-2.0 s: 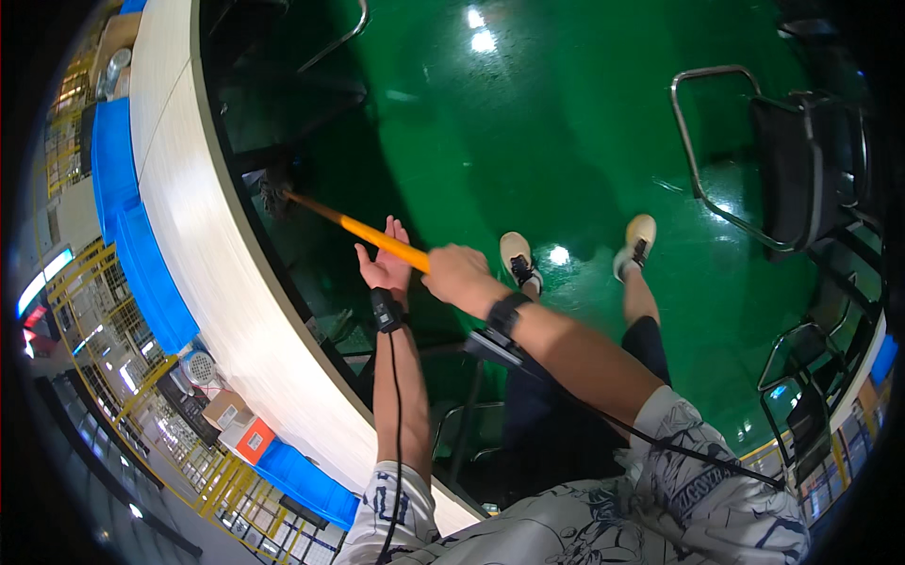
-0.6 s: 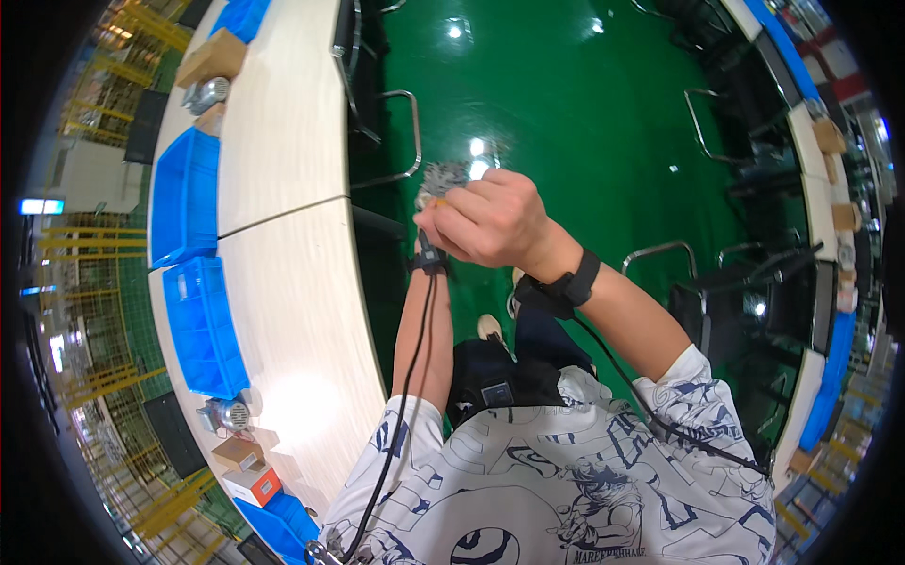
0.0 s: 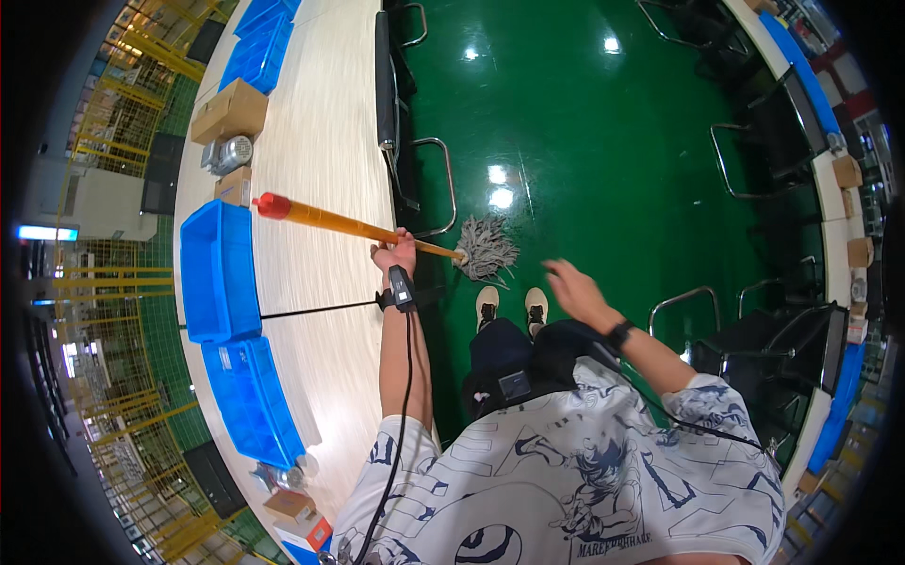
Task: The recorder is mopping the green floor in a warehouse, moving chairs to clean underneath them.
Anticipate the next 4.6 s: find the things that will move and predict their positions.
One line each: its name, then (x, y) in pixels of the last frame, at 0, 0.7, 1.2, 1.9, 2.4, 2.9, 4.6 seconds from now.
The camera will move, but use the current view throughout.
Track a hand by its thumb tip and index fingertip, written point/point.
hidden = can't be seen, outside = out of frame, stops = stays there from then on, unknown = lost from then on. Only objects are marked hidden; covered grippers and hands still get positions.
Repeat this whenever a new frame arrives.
string mop with orange handle: (396, 237) (383, 208) (394, 210) (408, 214) stops
black chair with chrome frame: (728, 360) (728, 360) (728, 360) (720, 364) (694, 376) (590, 419) (492, 487)
left hand: (376, 239)/(387, 228) (374, 170)/(386, 169) (624, 176)/(627, 188) (817, 326)/(802, 320) (788, 336)/(785, 325) (697, 449)/(698, 443) (518, 531)/(513, 537)
right hand: (556, 279)/(552, 266) (576, 450)/(573, 448) (715, 400)/(709, 404) (753, 365)/(753, 367) (704, 376)/(711, 379) (617, 382)/(615, 399) (481, 489)/(473, 490)

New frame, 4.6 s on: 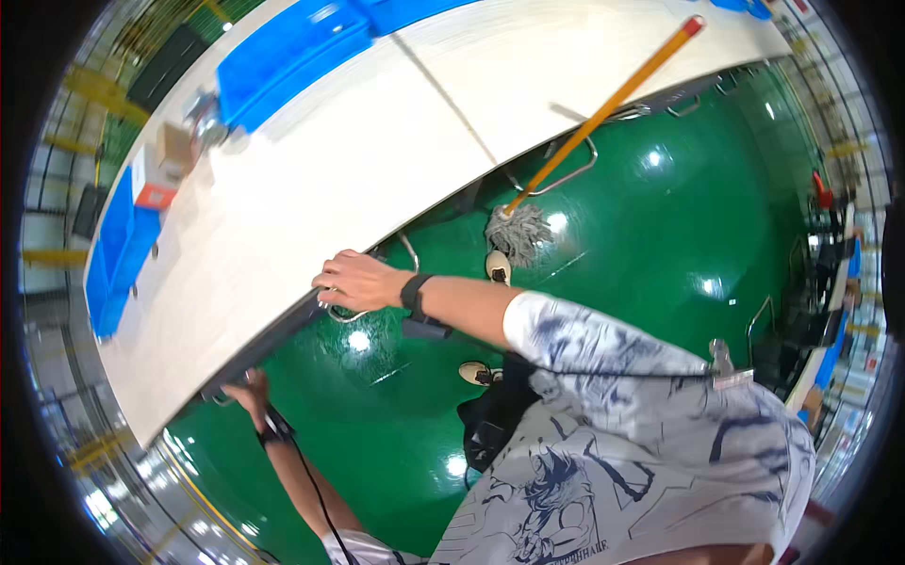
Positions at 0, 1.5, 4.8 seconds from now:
string mop with orange handle: (580, 136) (501, 332) (478, 481)
black chair with chrome frame: (294, 322) (571, 148) (571, 148)
left hand: (259, 378)/(249, 376) (415, 307)/(411, 312) (475, 517)/(467, 518)
right hand: (332, 292)/(325, 284) (491, 460)/(493, 460) outside

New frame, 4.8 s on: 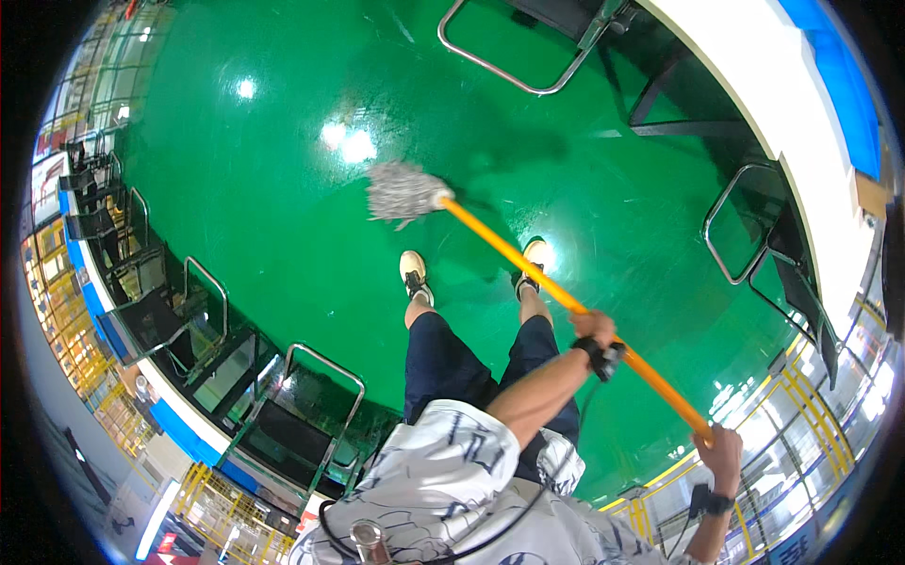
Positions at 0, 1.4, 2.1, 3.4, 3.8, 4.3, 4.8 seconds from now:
string mop with orange handle: (544, 281) (494, 208) (610, 213) (673, 357) (612, 267) (472, 318) (721, 363)
left hand: (604, 306)/(603, 319) (514, 216)/(513, 221) (659, 262)/(658, 269) (691, 374)/(686, 382) (646, 260)/(650, 270) (498, 288)/(500, 290) (731, 371)/(728, 377)
right hand: (696, 442)/(710, 443) (639, 343)/(655, 334) (725, 430)/(740, 421) (729, 501)/(739, 501) (742, 404)/(760, 400) (619, 390)/(627, 372) (763, 474)/(769, 467)

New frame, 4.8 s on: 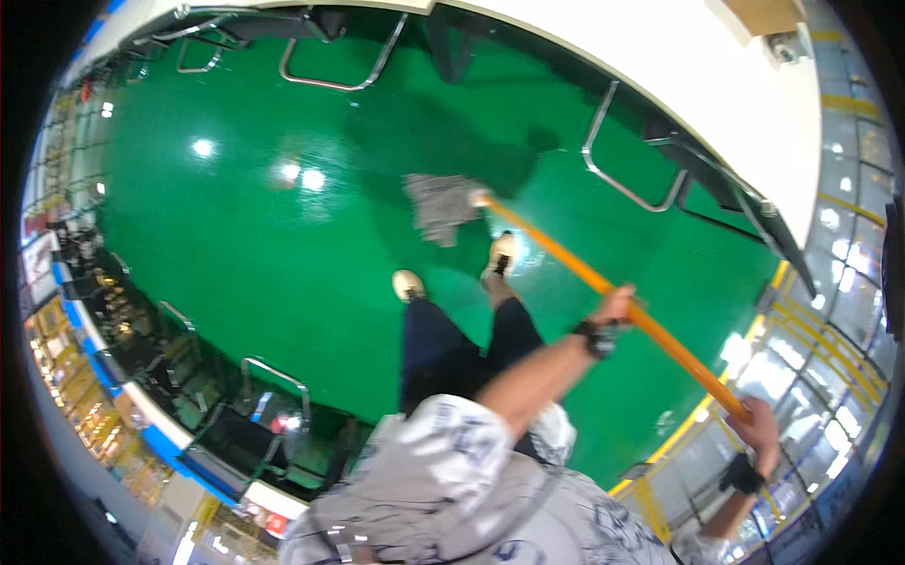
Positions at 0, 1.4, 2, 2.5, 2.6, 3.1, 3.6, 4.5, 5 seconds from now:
string mop with orange handle: (587, 273) (623, 278) (636, 223) (356, 263) (339, 289) (424, 278) (459, 80) (343, 60) (403, 53)
black chair with chrome frame: (696, 172) (696, 172) (696, 172) (696, 172) (696, 172) (696, 172) (696, 172) (696, 172) (689, 231)
left hand: (625, 281)/(627, 291) (651, 290)/(650, 297) (671, 218)/(673, 223) (362, 253)/(368, 253) (343, 283)/(350, 282) (431, 233)/(446, 237) (446, 87)/(447, 96) (359, 35)/(363, 33) (444, 55)/(466, 69)
right hand: (727, 412)/(739, 399) (736, 388)/(743, 381) (796, 304)/(808, 303) (469, 326)/(467, 317) (444, 361)/(439, 347) (584, 374)/(587, 373) unknown

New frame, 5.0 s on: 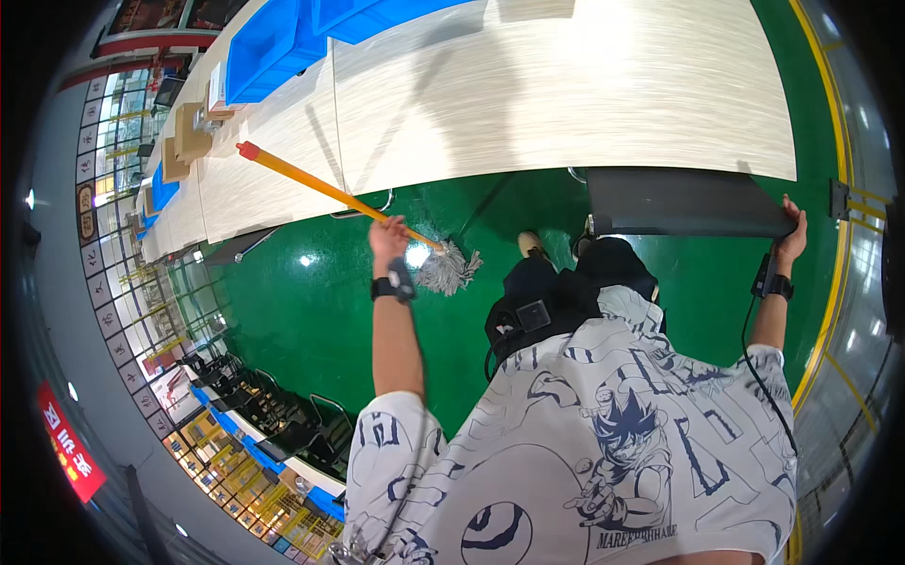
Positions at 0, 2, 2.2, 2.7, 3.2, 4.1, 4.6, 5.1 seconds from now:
string mop with orange handle: (365, 209) (385, 208) (385, 208) (413, 186) (525, 341) (528, 252) (468, 174) (501, 322)
black chair with chrome frame: (686, 202) (692, 383) (702, 381) stops
left hand: (374, 214)/(393, 211) (654, 422)/(663, 416) (603, 320)/(596, 295) (407, 153)/(408, 152) (555, 393)/(555, 384) (529, 331)/(538, 329) (446, 193)/(447, 204) (522, 385)/(518, 392)
right hand: (802, 209)/(789, 197) (638, 477)/(641, 469) (625, 429)/(626, 422) (505, 322)/(501, 303) (567, 430)/(588, 436) (535, 384)/(544, 382) (470, 259)/(475, 255) (509, 466)/(516, 467)

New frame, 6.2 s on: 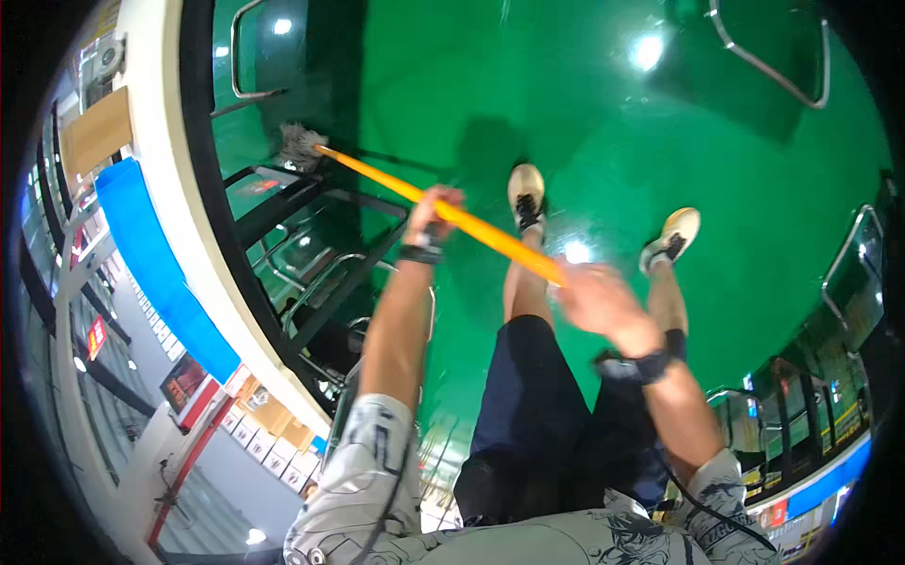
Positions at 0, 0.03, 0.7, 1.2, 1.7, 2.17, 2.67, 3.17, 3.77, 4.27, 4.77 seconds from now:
string mop with orange handle: (417, 196) (456, 199) (673, 219) (319, 66) (612, 213) (684, 200) outside (606, 129) (660, 89) outside (559, 65)
left hand: (447, 182)/(455, 187) (476, 183)/(488, 189) (765, 302)/(768, 329) (336, 73)/(338, 78) (678, 275)/(672, 284) (773, 267)/(771, 289) (315, 9)/(321, 17) (681, 204)/(687, 212) (788, 167)/(781, 172) outside (646, 116)/(636, 128)
right hand: (555, 288)/(558, 267) (605, 296)/(605, 270) (787, 469)/(795, 469) (375, 175)/(387, 151) (748, 417)/(760, 408) (803, 394)/(813, 386) (342, 57)/(354, 49) (764, 379)/(767, 374) (807, 439)/(815, 444) outside (741, 304)/(750, 301)

